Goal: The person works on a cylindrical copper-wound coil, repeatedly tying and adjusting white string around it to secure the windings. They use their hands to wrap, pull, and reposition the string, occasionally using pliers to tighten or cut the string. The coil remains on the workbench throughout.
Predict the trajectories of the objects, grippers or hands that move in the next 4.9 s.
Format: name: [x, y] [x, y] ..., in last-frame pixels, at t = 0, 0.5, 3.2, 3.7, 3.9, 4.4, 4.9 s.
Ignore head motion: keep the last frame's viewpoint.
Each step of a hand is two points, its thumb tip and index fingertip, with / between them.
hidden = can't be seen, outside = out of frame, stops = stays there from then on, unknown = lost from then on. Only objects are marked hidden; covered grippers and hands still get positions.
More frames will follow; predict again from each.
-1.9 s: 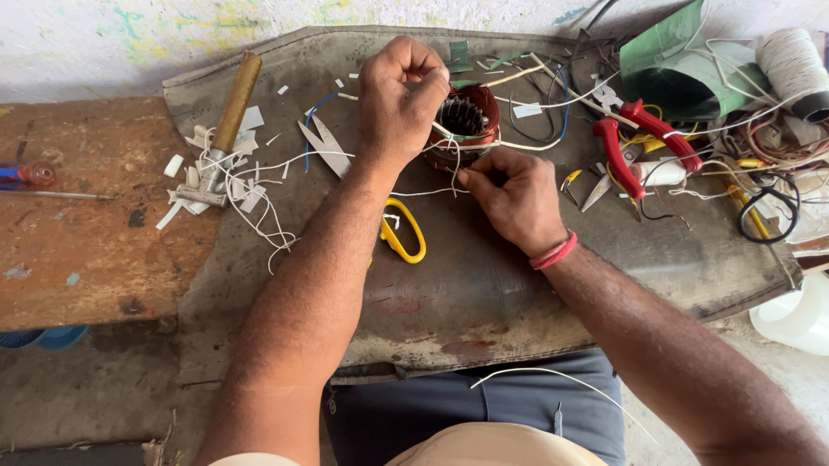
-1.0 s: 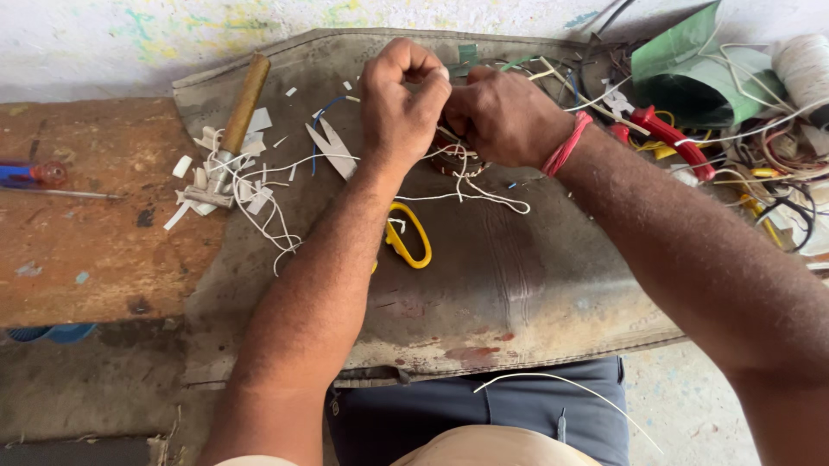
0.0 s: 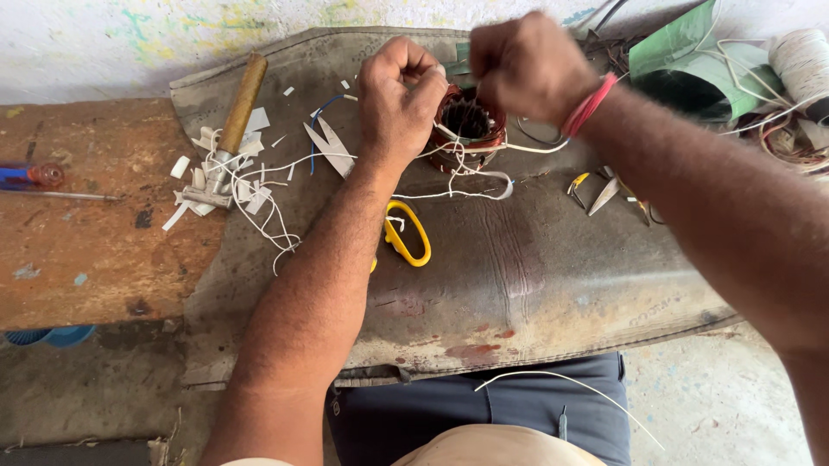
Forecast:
white string: [459, 171] [460, 144] [461, 145] [458, 157] [463, 141] [463, 151] [492, 120]
left hand: [435, 70]/[428, 80] [436, 69]/[429, 80] [433, 67]/[428, 78] [433, 69]/[429, 78] [435, 68]/[431, 76] [449, 71]/[446, 69] [471, 144]/[480, 132]
right hand: [495, 72]/[486, 77] [511, 92]/[498, 77] [523, 101]/[515, 91] [496, 135]/[487, 126] [529, 102]/[516, 96] [496, 138]/[486, 132] [505, 86]/[524, 101]

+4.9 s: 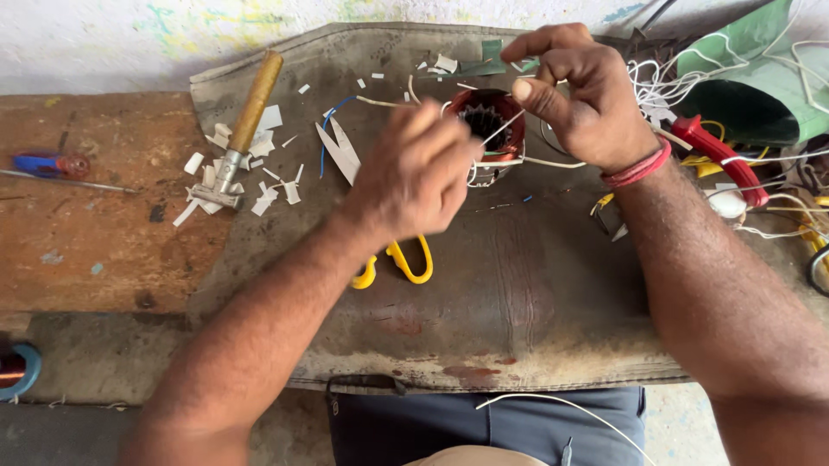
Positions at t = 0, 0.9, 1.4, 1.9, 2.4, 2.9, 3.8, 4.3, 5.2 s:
white string: [499, 132] [501, 139] [497, 131] [493, 140] [493, 130] [497, 131] [492, 122] [539, 148] [538, 149]
left hand: [469, 161]/[477, 151] [455, 174]/[448, 141] [458, 181]/[472, 139] [456, 188]/[477, 122] [467, 171]/[469, 140] [467, 163]/[470, 141] [463, 166]/[466, 144] [469, 167]/[464, 145] [486, 176]/[487, 146]
right hand: [515, 94]/[539, 109] [536, 125]/[547, 116] [537, 102]/[534, 131] [549, 59]/[537, 96] [530, 42]/[533, 83] [514, 37]/[529, 76] [534, 20]/[536, 65] [440, 177]/[449, 205] [423, 251]/[437, 235]

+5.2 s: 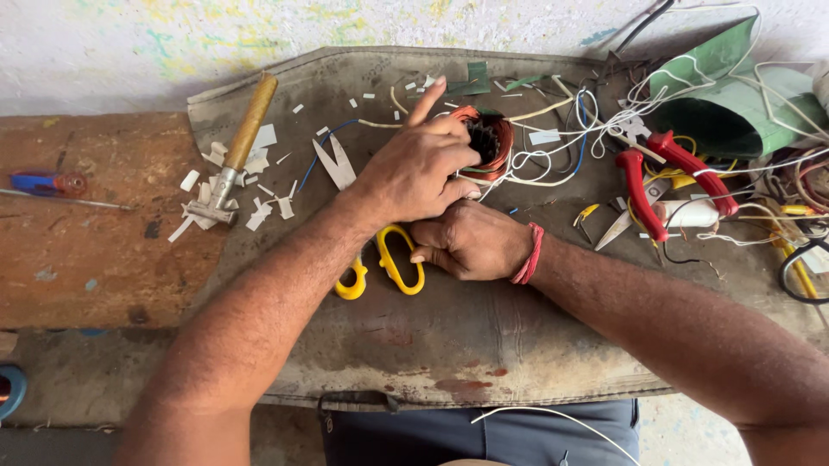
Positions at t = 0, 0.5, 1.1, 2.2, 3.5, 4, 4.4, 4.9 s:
white string: [525, 166] [521, 165] [453, 180] [448, 180] [431, 177] [415, 181] [335, 215] [353, 210]
copper-wound coil: [484, 146] [473, 143] [447, 154] stops
yellow-handled scissors: [363, 217] [363, 217] [360, 222] [255, 230] stops
left hand: [475, 191]/[477, 163] [479, 180]/[465, 169] [399, 224]/[387, 214] [421, 235]/[451, 203] [113, 265]/[96, 276] [290, 303]/[281, 274] [484, 111]/[498, 162] [531, 130]/[560, 117]
right hand: [416, 264]/[429, 249] [414, 262]/[429, 250] [411, 258]/[432, 244] [425, 287]/[440, 271] [775, 3]/[718, 49] [595, 98]/[577, 101] [546, 159]/[522, 162] [526, 188]/[491, 200]

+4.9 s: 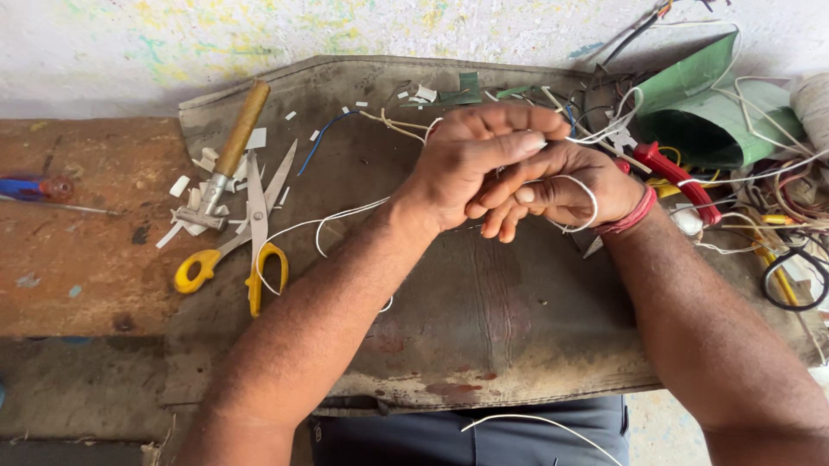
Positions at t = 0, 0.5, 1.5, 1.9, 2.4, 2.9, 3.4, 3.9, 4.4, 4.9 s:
white string: [356, 211] [442, 172] [530, 201] [536, 204] [516, 203] [473, 270] [446, 220] [475, 265] [488, 254] [440, 243]
left hand: [531, 135]/[557, 123] [215, 37]/[226, 18] [504, 139]/[478, 48] [505, 158]/[513, 75] [494, 117]/[470, 138] [406, 66]/[386, 101] [423, 74]/[400, 112] [475, 162]/[451, 161] [469, 199]/[461, 197] [379, 121]/[378, 151]
right hand: [524, 191]/[490, 202] [653, 59]/[638, 51] [524, 164]/[506, 141] [519, 148]/[515, 145] [504, 166]/[512, 158] [459, 424]/[472, 423] [481, 280]/[466, 282] [517, 235]/[521, 242] [545, 216]/[545, 224] [499, 219]/[509, 228]

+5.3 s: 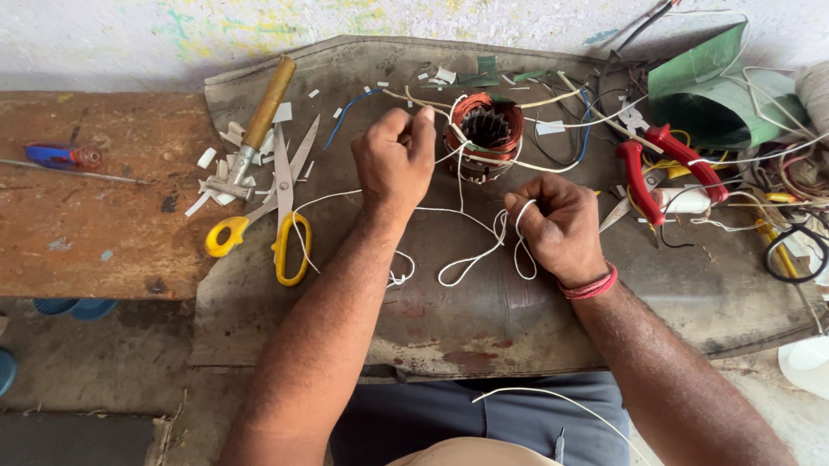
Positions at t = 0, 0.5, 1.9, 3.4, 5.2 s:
white string: [462, 214] [461, 214] [462, 241] [448, 203] [472, 182]
left hand: [427, 109]/[410, 143] [437, 117]/[415, 151] [472, 167]/[454, 184] [459, 136]/[451, 157] [470, 165]/[464, 170]
right hand: [512, 202]/[518, 208] [509, 190]/[516, 199] [504, 236]/[485, 218] [557, 92]/[554, 76] [501, 140]/[499, 142]

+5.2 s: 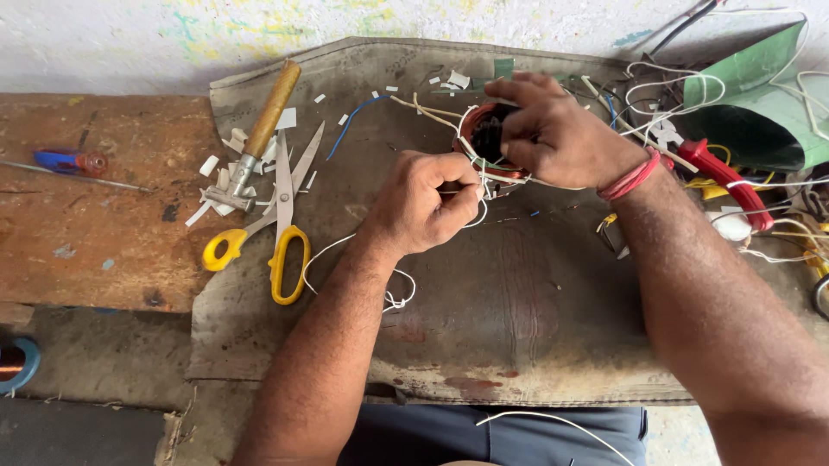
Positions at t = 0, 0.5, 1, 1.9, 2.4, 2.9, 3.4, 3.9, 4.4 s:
white string: [479, 201] [474, 184] [485, 169] [475, 175] [478, 206] [474, 205] [468, 199] [471, 199] [466, 211]
left hand: [473, 187]/[466, 192] [467, 186]/[462, 191] [469, 189]/[461, 194] [466, 191]/[463, 196] [451, 161]/[455, 171] [470, 175]/[462, 174] [448, 157]/[456, 147] [478, 181]/[470, 154] [471, 175]/[464, 160]
right hand: [516, 150]/[514, 151] [552, 125]/[543, 111] [658, 22]/[666, 8] [607, 57]/[612, 43] [497, 167]/[485, 163] [496, 166]/[494, 158] [501, 144]/[500, 140] [490, 161]/[490, 168] [490, 219]/[483, 216]

